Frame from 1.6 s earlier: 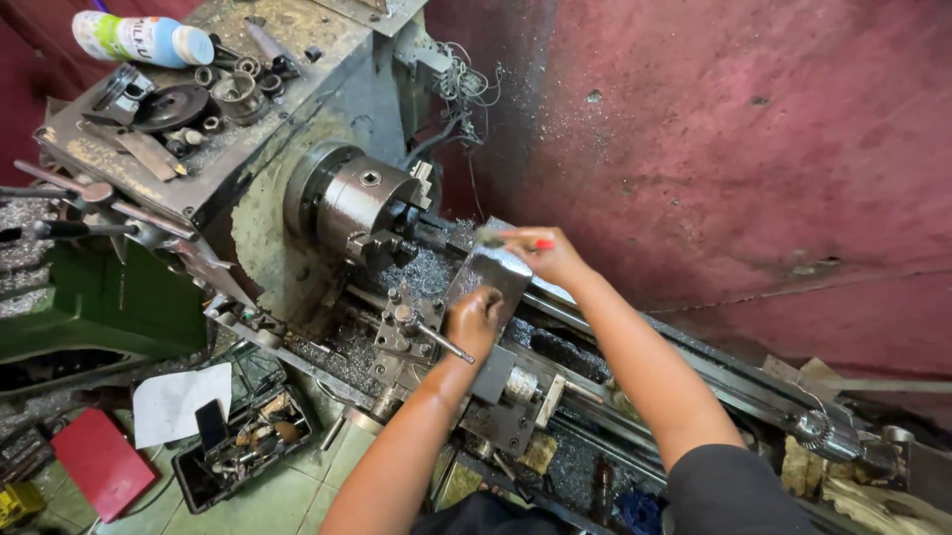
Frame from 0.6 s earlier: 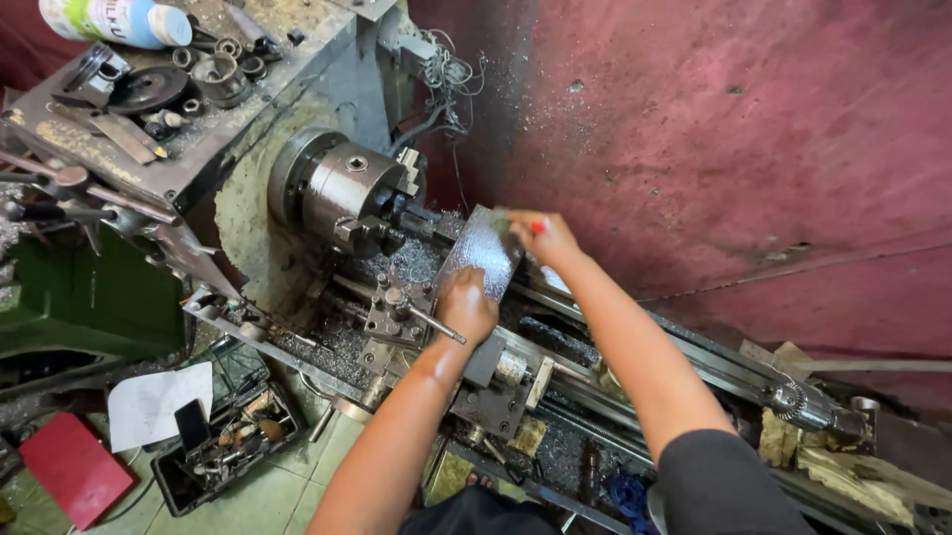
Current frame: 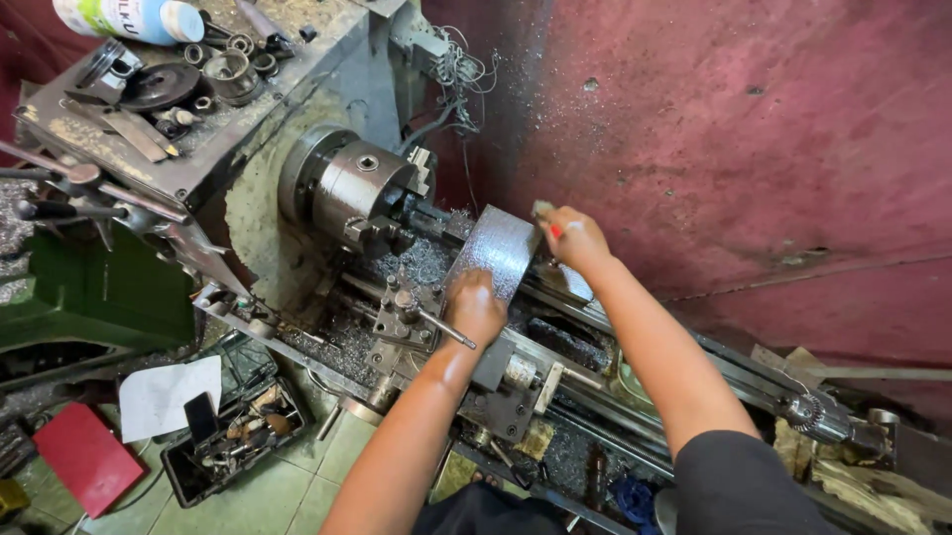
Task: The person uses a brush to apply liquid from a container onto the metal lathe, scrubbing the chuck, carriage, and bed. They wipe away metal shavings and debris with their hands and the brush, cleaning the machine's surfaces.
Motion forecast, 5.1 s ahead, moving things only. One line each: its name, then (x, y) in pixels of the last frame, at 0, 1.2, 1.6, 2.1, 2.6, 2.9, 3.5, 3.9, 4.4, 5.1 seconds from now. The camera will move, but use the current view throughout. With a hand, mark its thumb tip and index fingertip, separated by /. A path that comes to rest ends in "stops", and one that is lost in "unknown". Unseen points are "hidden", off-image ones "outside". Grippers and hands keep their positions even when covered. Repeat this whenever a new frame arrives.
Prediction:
wooden brush with red-tipped handle: (547, 220) (523, 257) (552, 265) (523, 265) (479, 240) (484, 260) (497, 286) (486, 296) (515, 291) (500, 298)
left hand: (492, 299)/(491, 285) (540, 386)/(528, 332) (539, 404)/(501, 370) (523, 411)/(484, 364) (505, 384)/(491, 378) (524, 365)/(485, 312) (505, 388)/(485, 363) (507, 419)/(507, 393) (495, 402)/(495, 382) (496, 383)/(495, 366)
right hand: (540, 226)/(545, 221) (511, 263)/(503, 251) (541, 271)/(535, 256) (515, 272)/(509, 259) (479, 246)/(473, 235) (478, 266)/(471, 257) (487, 290)/(480, 279) (484, 310)/(471, 299) (511, 304)/(534, 307) (495, 308)/(484, 295)

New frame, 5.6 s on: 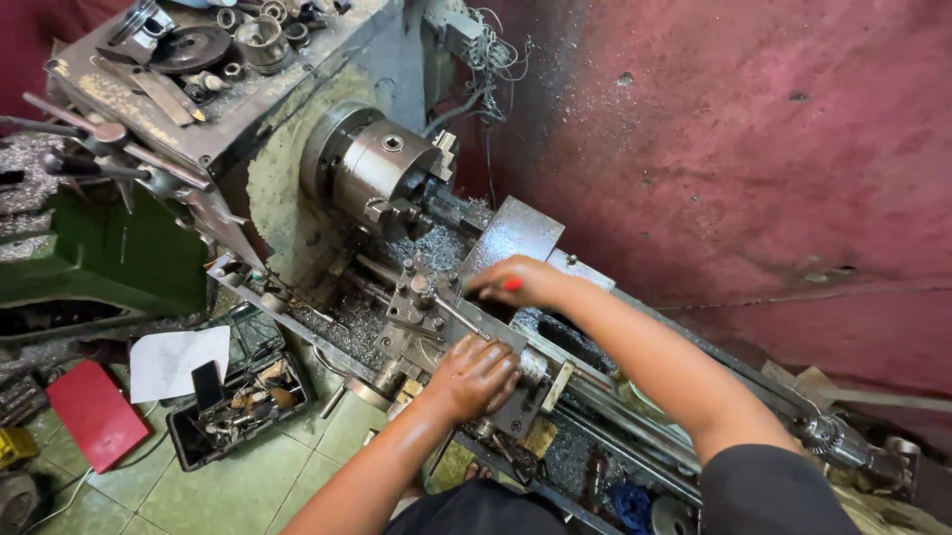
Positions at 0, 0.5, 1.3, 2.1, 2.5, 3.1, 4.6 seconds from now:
wooden brush with red-tipped handle: (488, 284) (537, 273) (594, 280) (536, 260) (486, 201) (523, 182) (559, 216)
left hand: (514, 375)/(515, 362) (545, 319)/(525, 302) (540, 261)/(505, 237) (588, 333)/(577, 315) (542, 329)/(519, 311) (536, 316)/(512, 293) (530, 316)/(511, 291)
right hand: (478, 298)/(465, 288) (520, 276)/(521, 272) (588, 283)/(586, 272) (516, 267)/(510, 253) (473, 207)/(471, 198) (512, 185)/(509, 177) (546, 211)/(547, 200)

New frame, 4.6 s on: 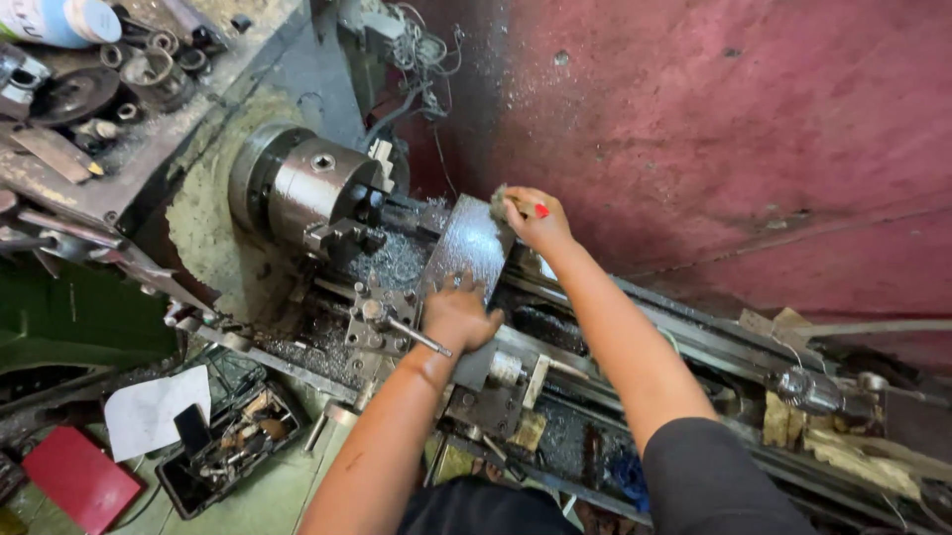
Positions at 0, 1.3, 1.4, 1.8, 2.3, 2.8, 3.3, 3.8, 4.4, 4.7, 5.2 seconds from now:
wooden brush with red-tipped handle: (519, 205) (532, 304) (528, 292) (551, 266) (558, 276) (593, 297) (568, 270) (527, 286) (521, 297) (525, 288) (517, 311)
left hand: (503, 312)/(481, 289) (457, 311)/(429, 323) (457, 311)/(427, 328) (452, 353)/(426, 344) (479, 368)/(460, 330) (535, 428)/(566, 352) (530, 397)/(539, 378) (538, 396)/(527, 376) (546, 403)/(533, 379) stops
right hand: (505, 202)/(504, 191) (506, 313)/(504, 296) (502, 299)/(501, 289) (539, 266)/(538, 254) (547, 278)/(549, 269) (571, 293)/(571, 282) (558, 271)/(564, 266) (519, 287)/(519, 277) (494, 303)/(491, 291) (506, 287)/(505, 277) (494, 329)/(484, 316)

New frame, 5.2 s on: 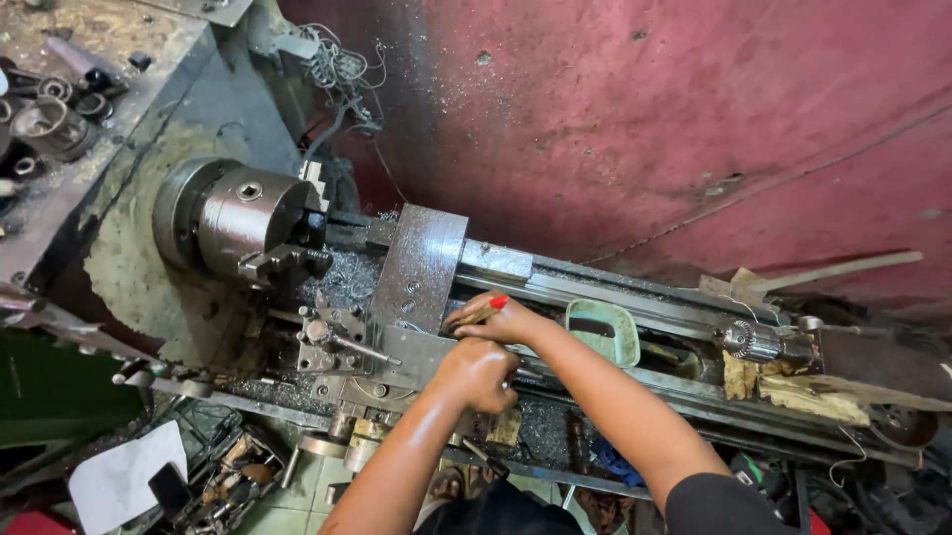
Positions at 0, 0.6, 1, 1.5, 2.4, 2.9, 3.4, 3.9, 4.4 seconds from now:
wooden brush with red-tipped handle: (473, 314) (432, 260) (421, 253) (425, 268) (481, 459) (480, 440) (488, 433) (500, 430) (490, 416)
left hand: (510, 393)/(501, 381) (512, 393)/(501, 380) (514, 394)/(503, 378) (518, 396)/(504, 379) (462, 364)/(461, 347) (466, 362)/(464, 348) (487, 370)/(478, 370) (492, 356)/(476, 367) (489, 352)/(473, 361)
right hand: (453, 335)/(442, 324) (417, 266)/(419, 265) (411, 259)/(406, 249) (407, 279)/(405, 277) (459, 439)/(454, 429) (472, 428)/(467, 418) (478, 421)/(477, 410) (492, 410)/(496, 399) (480, 404)/(474, 396)

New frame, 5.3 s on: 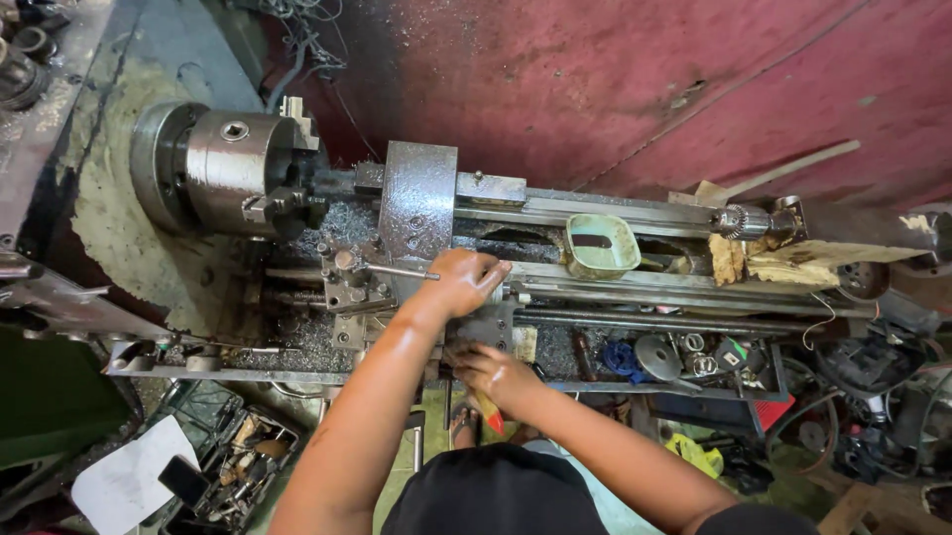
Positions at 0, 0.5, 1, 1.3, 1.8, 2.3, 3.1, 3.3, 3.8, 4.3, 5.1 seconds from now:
wooden brush with red-tipped handle: (480, 395) (544, 362) (569, 344) (554, 336) (545, 365) (436, 393) (417, 388) (418, 383) (420, 384) (444, 343) (441, 378)
left hand: (506, 267)/(496, 279) (506, 273)/(497, 277) (502, 274)/(498, 276) (506, 277)/(499, 278) (500, 270)/(498, 276) (504, 269)/(507, 279) (397, 305)/(343, 240) (396, 276)/(372, 259) (391, 273)/(377, 259) (390, 275)/(377, 242) (399, 278)/(388, 232)
right hand: (459, 384)/(456, 373) (529, 357)/(528, 342) (557, 335)/(547, 328) (524, 336)/(520, 331) (528, 350)/(520, 338) (424, 383)/(421, 366) (408, 380)/(391, 366) (407, 379)/(391, 365) (418, 389)/(397, 368) (439, 341)/(441, 329) (423, 370)/(416, 353)

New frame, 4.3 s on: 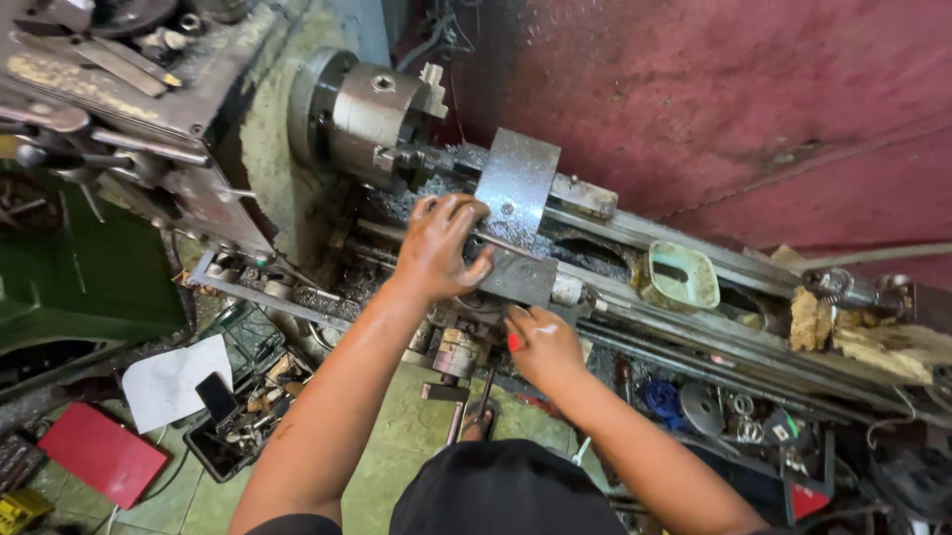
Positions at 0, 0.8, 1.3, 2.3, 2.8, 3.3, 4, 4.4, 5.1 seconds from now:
wooden brush with red-tipped handle: (510, 328) (501, 360) (552, 372) (606, 377) (573, 360) (564, 352) (602, 359) (615, 391) (636, 407)
left hand: (487, 248)/(485, 213) (502, 251)/(501, 206) (573, 323)/(599, 272) (601, 310)/(582, 295) (611, 273)/(596, 284) (610, 281)/(594, 284) (609, 273)/(578, 283) (574, 329)/(585, 271) (581, 325)/(607, 263)
right hand: (506, 325)/(510, 314) (486, 348)/(483, 330) (542, 361)/(535, 346) (583, 361)/(583, 348) (561, 339)/(564, 335) (546, 348)/(546, 336) (585, 338)/(584, 325) (592, 372)/(588, 359) (610, 387)/(605, 374)

